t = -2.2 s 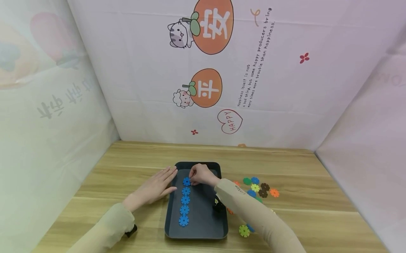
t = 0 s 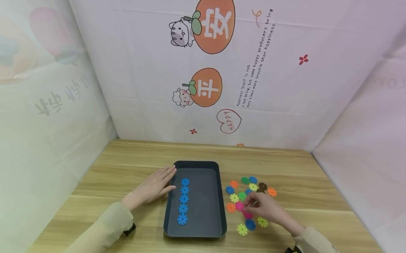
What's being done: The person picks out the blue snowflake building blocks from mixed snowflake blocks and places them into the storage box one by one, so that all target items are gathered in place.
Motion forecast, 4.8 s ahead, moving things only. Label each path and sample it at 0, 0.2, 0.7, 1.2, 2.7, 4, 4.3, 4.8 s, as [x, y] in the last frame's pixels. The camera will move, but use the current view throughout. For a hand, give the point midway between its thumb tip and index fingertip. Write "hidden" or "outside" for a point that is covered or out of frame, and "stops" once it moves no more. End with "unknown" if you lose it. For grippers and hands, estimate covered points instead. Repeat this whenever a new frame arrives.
blue snowflake block: [250, 224] [250, 224] [250, 224] [250, 224] [215, 212] [202, 217] stops
right hand: [247, 210] [254, 219] [256, 226] [255, 227] [222, 208] [208, 214] [209, 214] [215, 209]

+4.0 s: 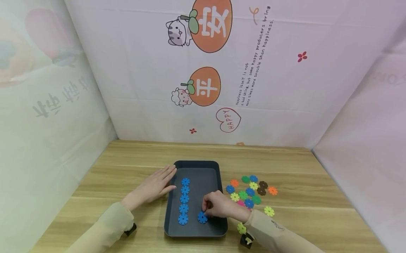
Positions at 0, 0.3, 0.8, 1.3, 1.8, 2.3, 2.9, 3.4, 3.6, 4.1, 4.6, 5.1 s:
blue snowflake block: [249, 204] [249, 204] [249, 204] [249, 204] [249, 204] [248, 203] [248, 203] [249, 204] [248, 204] [225, 197] [205, 202] [203, 207]
right hand: [209, 213] [209, 213] [215, 208] [239, 201] [254, 204] [253, 205] [253, 206] [255, 203] [254, 200] [232, 194] [212, 198] [209, 202]

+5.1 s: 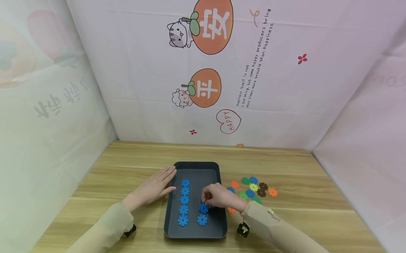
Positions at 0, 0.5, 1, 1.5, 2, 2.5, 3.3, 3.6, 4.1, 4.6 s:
blue snowflake block: [250, 193] [250, 193] [250, 193] [250, 193] [250, 193] [250, 193] [250, 193] [249, 193] [250, 193] [241, 189]
right hand: [209, 204] [209, 205] [209, 205] [212, 201] [232, 192] [250, 186] [255, 195] [254, 195] [257, 191] [247, 187]

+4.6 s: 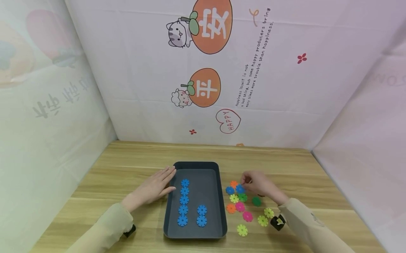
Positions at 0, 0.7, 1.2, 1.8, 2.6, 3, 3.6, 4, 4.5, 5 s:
blue snowflake block: [240, 189] [210, 192] [204, 199] [202, 200] stops
right hand: [247, 186] [217, 189] [210, 195] [209, 196] [208, 195] [208, 195] [230, 179] [251, 175] [259, 179] [258, 180]

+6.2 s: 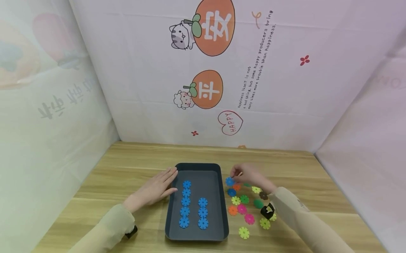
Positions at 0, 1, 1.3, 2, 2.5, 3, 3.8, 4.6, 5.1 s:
blue snowflake block: [230, 181] [208, 190] [206, 192] [203, 193] stops
blue snowflake block: [232, 193] [232, 193] [232, 193] [232, 193] [232, 193] [232, 193] [232, 192] [231, 191] [231, 184]
right hand: [236, 179] [213, 186] [210, 187] [206, 188] [206, 188] [209, 185] [237, 190] [236, 192] [237, 180]

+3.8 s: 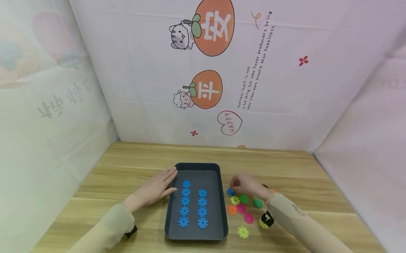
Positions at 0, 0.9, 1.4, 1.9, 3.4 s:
blue snowflake block: [231, 192] [231, 191] [231, 183] [217, 172] hidden
right hand: [236, 189] [235, 192] [236, 180] [223, 170] unknown

